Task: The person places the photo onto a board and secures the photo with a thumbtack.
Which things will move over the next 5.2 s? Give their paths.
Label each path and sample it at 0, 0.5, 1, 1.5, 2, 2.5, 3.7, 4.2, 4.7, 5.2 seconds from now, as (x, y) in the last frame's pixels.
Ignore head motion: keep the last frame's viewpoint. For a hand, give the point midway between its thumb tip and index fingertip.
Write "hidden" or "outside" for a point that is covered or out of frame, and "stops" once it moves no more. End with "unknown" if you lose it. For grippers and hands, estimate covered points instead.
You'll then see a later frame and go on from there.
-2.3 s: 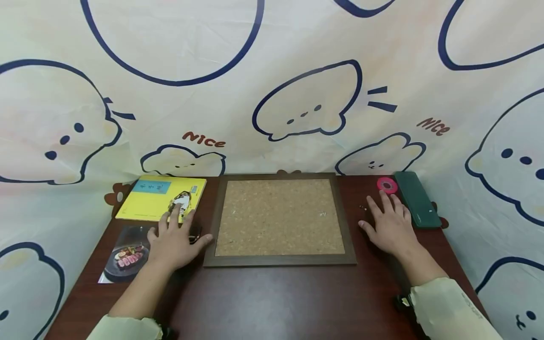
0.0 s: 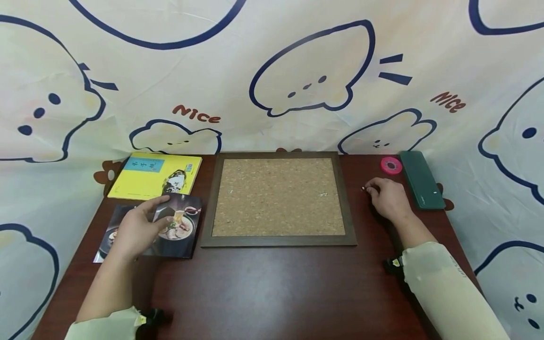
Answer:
ramen bowl photo: (176, 227) (193, 214) (213, 207) (228, 202) (241, 198) (250, 196) stops
small metal thumbtack: (366, 188) (361, 185) (349, 184) (340, 182) (328, 182) (315, 182) (270, 174) (259, 173) (255, 173) (253, 173)
left hand: (165, 208) (182, 197) (200, 189) (215, 186) (228, 184) (238, 184) (242, 185) stops
right hand: (363, 187) (358, 184) (347, 183) (337, 182) (325, 181) (310, 181) (265, 175) (255, 172) (251, 173) (249, 173)

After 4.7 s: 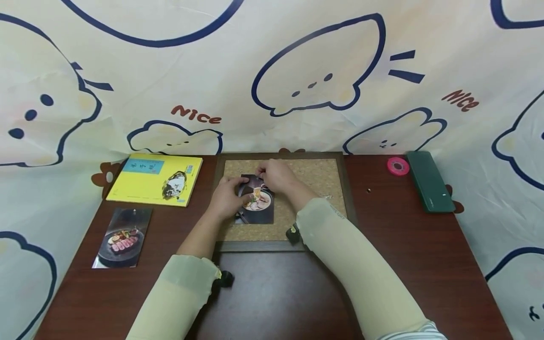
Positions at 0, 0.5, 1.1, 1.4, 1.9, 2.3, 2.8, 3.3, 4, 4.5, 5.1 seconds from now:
left hand: (244, 188) (245, 188) (245, 187) (244, 187) (244, 186) (244, 186) (244, 186) (243, 190) (241, 200) (232, 202) (217, 206)
right hand: (253, 174) (252, 175) (252, 174) (255, 172) (253, 177) (253, 177) (253, 177) (260, 179) (286, 186) (303, 195) (327, 200)

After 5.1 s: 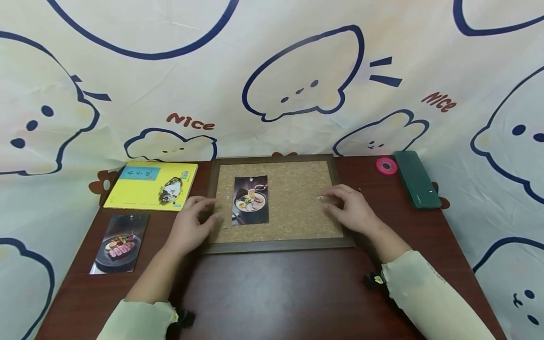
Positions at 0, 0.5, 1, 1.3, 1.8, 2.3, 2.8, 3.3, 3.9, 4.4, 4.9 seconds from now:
sliced steak photo: (120, 244) (120, 244) (120, 244) (120, 244) (120, 244) (130, 233) (126, 242) (129, 245) (131, 244) (129, 238) (137, 231)
left hand: (212, 208) (192, 209) (174, 211) (165, 213) (146, 218) (129, 225) (119, 228) (112, 232) (113, 228) (110, 221) (120, 214)
right hand: (318, 200) (335, 199) (347, 198) (352, 196) (359, 195) (358, 190) stops

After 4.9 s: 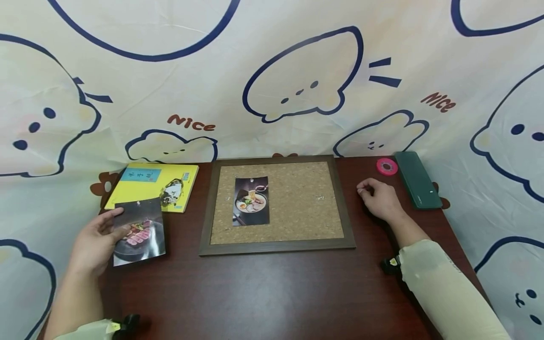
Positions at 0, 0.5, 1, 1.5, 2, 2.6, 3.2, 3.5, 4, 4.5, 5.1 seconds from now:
sliced steak photo: (139, 231) (161, 222) (180, 214) (195, 207) (209, 203) (232, 198) (256, 198) (266, 197) (277, 198) (285, 198) (291, 198)
small metal thumbtack: (358, 190) (353, 190) (350, 190) (345, 189) (337, 188) (327, 188) (322, 186) (319, 184) (311, 182) (302, 180) (294, 178)
left hand: (121, 215) (144, 207) (161, 200) (175, 194) (190, 191) (216, 187) (241, 185) (251, 185) (264, 188) (271, 189) (276, 188)
right hand: (355, 189) (350, 189) (346, 190) (341, 189) (333, 188) (322, 188) (316, 187) (313, 185) (307, 182) (297, 181) (290, 178)

